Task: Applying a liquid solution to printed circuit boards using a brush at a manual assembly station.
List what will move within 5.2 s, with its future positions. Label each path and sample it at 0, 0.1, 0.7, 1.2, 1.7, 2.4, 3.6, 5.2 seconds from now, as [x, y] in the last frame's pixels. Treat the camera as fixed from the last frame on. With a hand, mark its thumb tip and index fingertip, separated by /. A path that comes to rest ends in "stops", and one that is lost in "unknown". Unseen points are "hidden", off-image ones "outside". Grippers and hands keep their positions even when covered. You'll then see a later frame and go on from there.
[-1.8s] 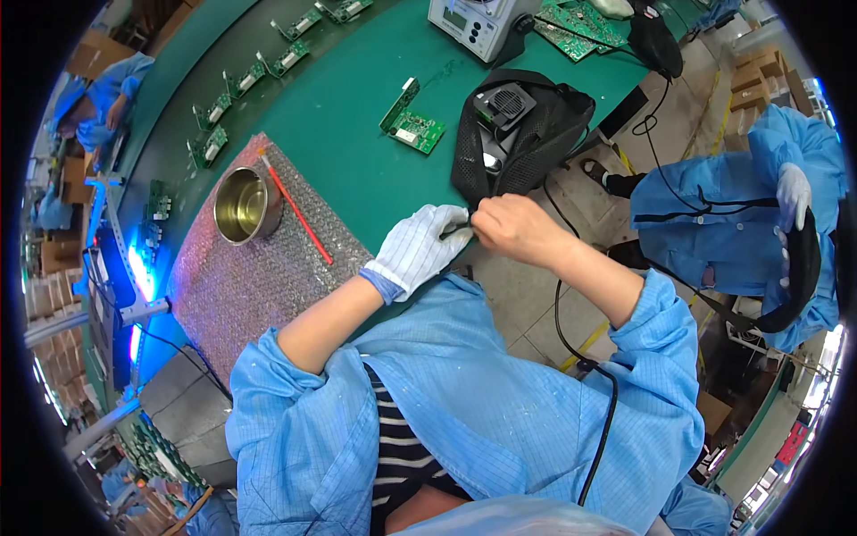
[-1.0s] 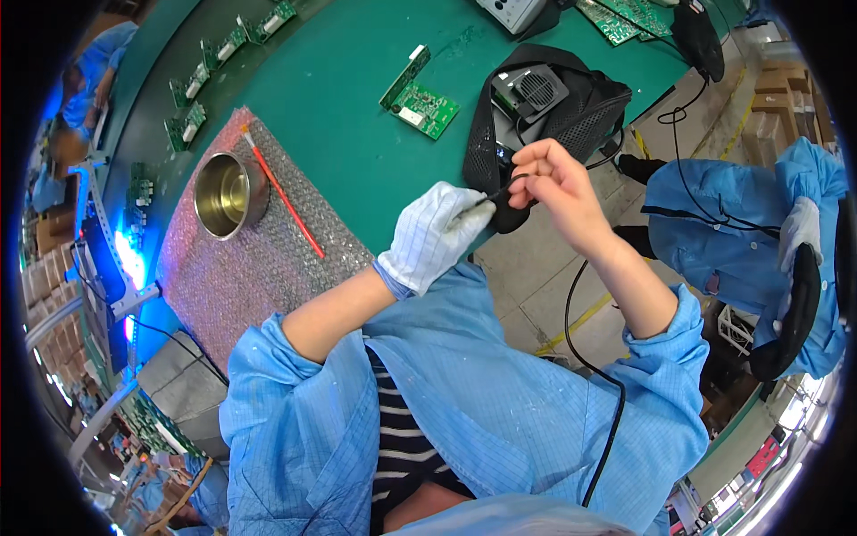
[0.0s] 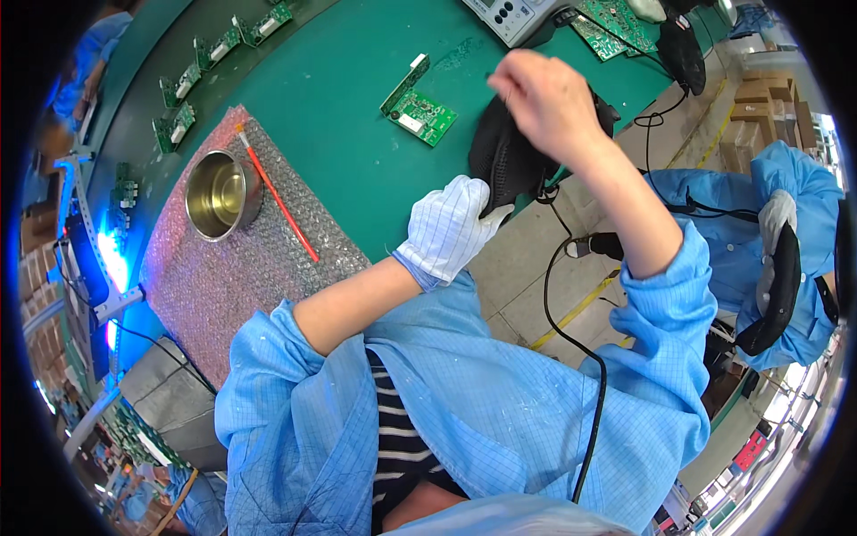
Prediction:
black mesh waist bag: [520, 147] [522, 134] [532, 115] [542, 116] [559, 118] [567, 121] [572, 294] hidden
left hand: [505, 209]/[474, 212] [506, 208]/[473, 212] [472, 161]/[439, 164] [491, 144]/[466, 151] [523, 113]/[482, 103] [537, 146]/[503, 138] [468, 293]/[460, 252] [363, 429]/[362, 415]
right hand: [496, 84]/[511, 81] [526, 46]/[538, 45] [607, 61]/[610, 71] [611, 216]/[611, 226] [741, 284]/[746, 263] [514, 201]/[521, 180] [576, 289]/[568, 266] [399, 285]/[401, 280]

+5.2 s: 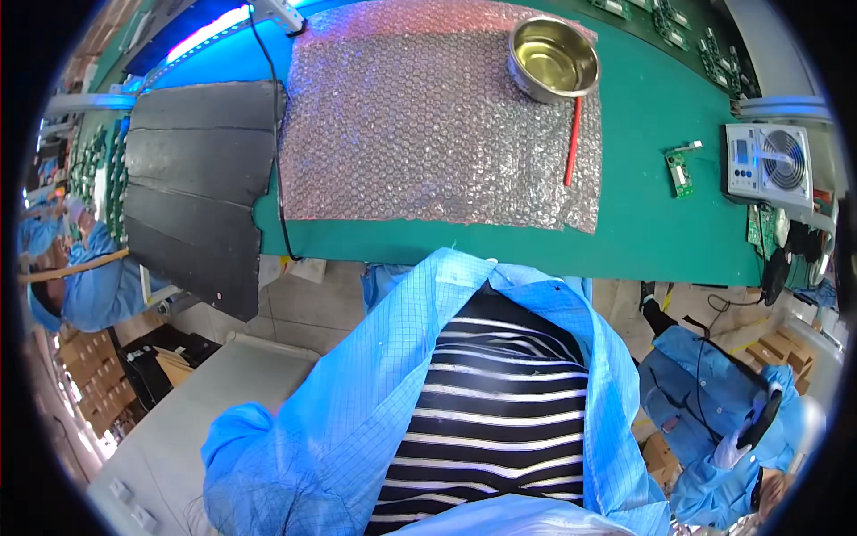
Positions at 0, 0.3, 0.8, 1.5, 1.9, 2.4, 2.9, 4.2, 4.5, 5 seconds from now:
left hand: [374, 351]/[378, 337] [371, 345]/[376, 330] [380, 334]/[384, 319] [392, 405]/[399, 387] [373, 405]/[387, 390] [507, 264]/[513, 263] [519, 265]/[523, 265] [349, 317]/[358, 315] [340, 325]/[339, 325] [363, 307]/[380, 297]
right hand: [543, 254]/[535, 252] [559, 271]/[551, 269] [565, 285]/[556, 283] [524, 266]/[518, 269] [557, 280]/[550, 283] [565, 357]/[553, 356] [546, 365]/[531, 368] [519, 249]/[495, 262] [506, 259]/[504, 251] [486, 275]/[493, 261]

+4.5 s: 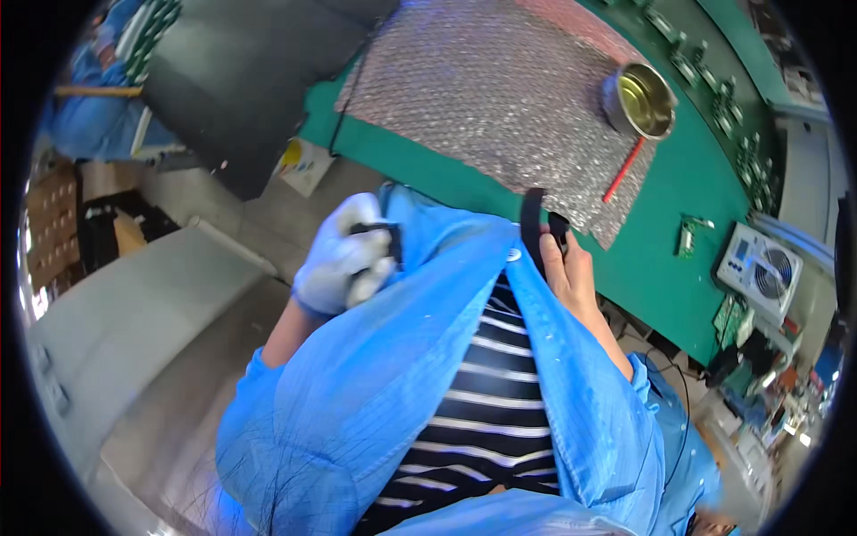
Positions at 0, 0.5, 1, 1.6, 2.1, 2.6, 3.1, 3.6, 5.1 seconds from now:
red-handled brush: [625, 166] [625, 166] [625, 166] [625, 166] [625, 166] [625, 166] [625, 166] [613, 175] [680, 170]
green circuit board with metal bracket: outside outside outside outside outside outside outside outside [525, 46]
left hand: [378, 233]/[373, 233] [416, 223]/[427, 221] [464, 210]/[472, 218] [507, 266]/[521, 227] [449, 176]/[471, 143] [459, 42]/[466, 9] [489, 7]/[484, 8] outside [505, 23]/[513, 9]
right hand: [544, 237]/[540, 230] [520, 244]/[529, 234] [502, 256]/[509, 240] [494, 267]/[496, 246] [573, 321]/[587, 305] [625, 253]/[630, 248] [694, 222]/[696, 222] [623, 170]/[620, 159] [673, 166]/[671, 161]

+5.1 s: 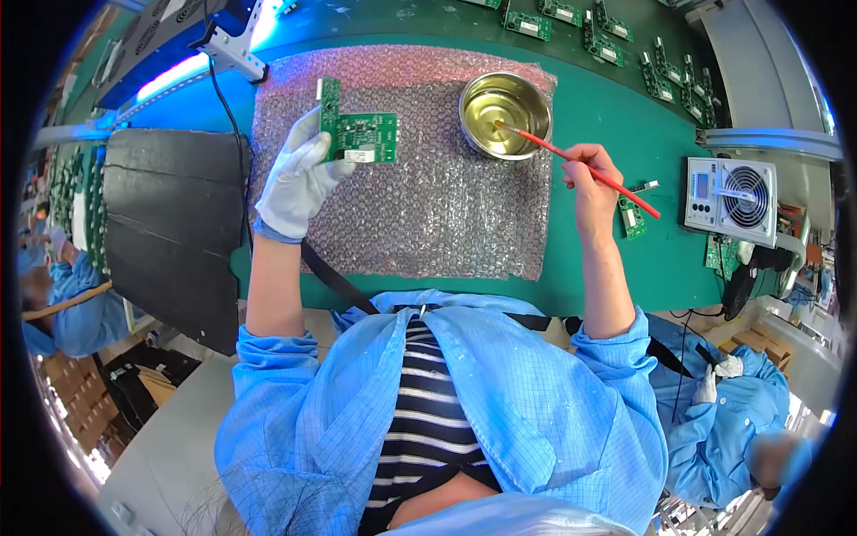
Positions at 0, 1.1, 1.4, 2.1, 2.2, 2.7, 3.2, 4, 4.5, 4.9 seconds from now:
red-handled brush: [578, 165] [624, 170] [576, 152] [572, 165] [575, 168] [571, 184] [559, 183] [572, 196] [592, 176] [585, 184]
green circuit board with metal bracket: [362, 137] [442, 128] [448, 153] [442, 158] [444, 158] [439, 129] [453, 128] [456, 126] [456, 141] [449, 113]
left hand: [324, 138]/[332, 108] [419, 93]/[430, 84] [444, 109]/[451, 102] [439, 113]/[445, 108] [436, 113]/[442, 108] [414, 92]/[425, 85] [429, 88]/[434, 80] [430, 90]/[434, 79] [439, 102]/[441, 85] [416, 88]/[419, 71]
right hand: [572, 162]/[568, 158] [639, 175]/[631, 169] [595, 156]/[584, 148] [585, 163]/[571, 157] [587, 167]/[574, 161] [587, 188]/[577, 183] [572, 188]/[566, 186] [581, 197]/[573, 194] [606, 178]/[598, 172] [591, 188]/[583, 183]

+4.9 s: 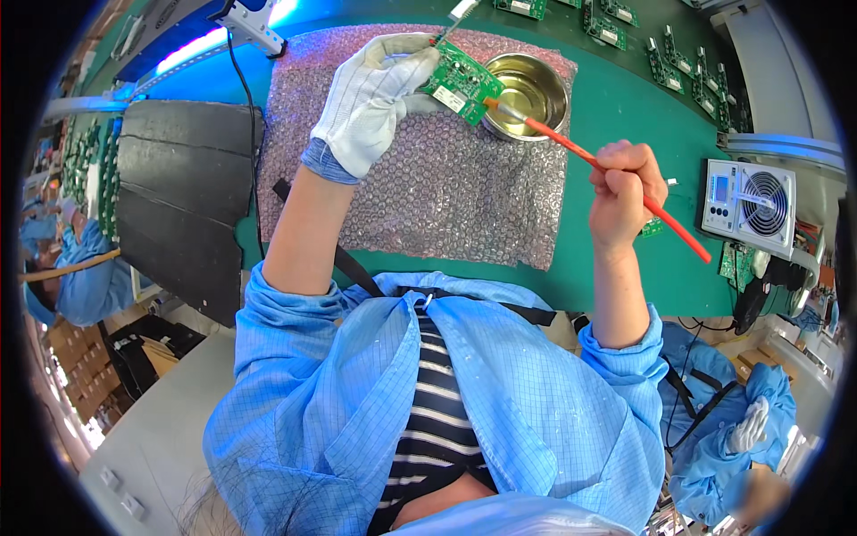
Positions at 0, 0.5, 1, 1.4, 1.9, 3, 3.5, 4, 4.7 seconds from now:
red-handled brush: [600, 166] [581, 169] [593, 154] [603, 164] [607, 180] [643, 171] [612, 149] [619, 168] [622, 185]
green circuit board with metal bracket: [461, 84] [455, 59] outside hidden hidden outside stops
green circuit board with metal bracket: hidden hidden outside outside outside [475, 91] [500, 121] [496, 119] [499, 98]
left hand: [427, 59]/[433, 45] [418, 45]/[414, 28] outside outside outside [448, 79]/[460, 45] [499, 96]/[511, 78] [496, 85]/[502, 76] [480, 52]/[489, 49]
right hand: [606, 173]/[598, 166] [591, 171]/[585, 167] [610, 168]/[607, 164] [620, 177]/[617, 174] [609, 175]/[606, 177] [643, 167]/[635, 163] [619, 150]/[610, 145] [623, 160]/[615, 159] [629, 187]/[622, 184]

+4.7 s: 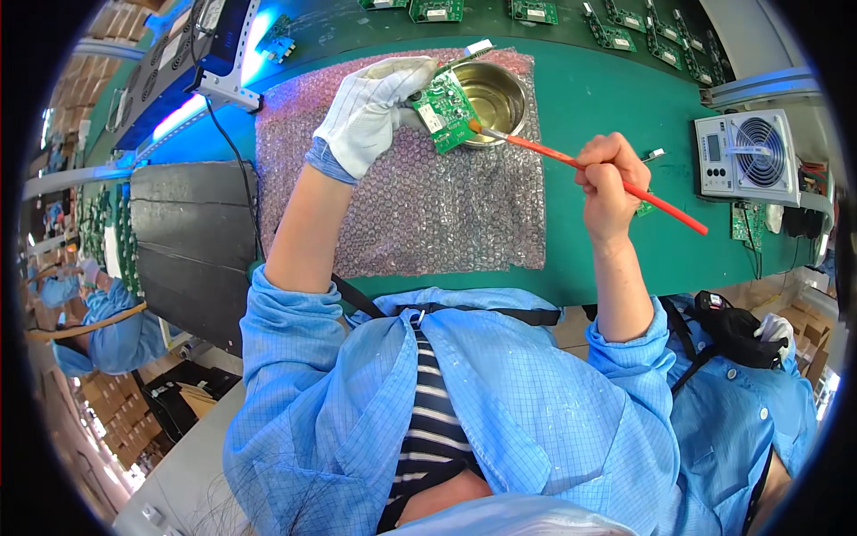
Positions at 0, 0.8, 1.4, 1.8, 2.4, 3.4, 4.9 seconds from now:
red-handled brush: [589, 169] [583, 172] [600, 170] [596, 154] [589, 159] [583, 166] [617, 154]
green circuit board with metal bracket: [447, 113] [453, 115] [452, 111] [456, 113] [454, 85] [329, 31] [297, 33]
green circuit board with metal bracket: [384, 3] [384, 3] [384, 3] [384, 3] [384, 3] [384, 3] [396, 103]
left hand: [419, 74]/[432, 67] [433, 76]/[443, 73] [425, 72]/[437, 64] [429, 74]/[438, 67] [416, 67]/[414, 54] [305, 20]/[306, 18] [347, 75]/[359, 73]
right hand: [598, 168]/[589, 167] [568, 157]/[560, 160] [600, 165]/[593, 166] [601, 155]/[592, 151] [597, 169]/[589, 164] [599, 176]/[595, 170] [616, 150]/[613, 153]

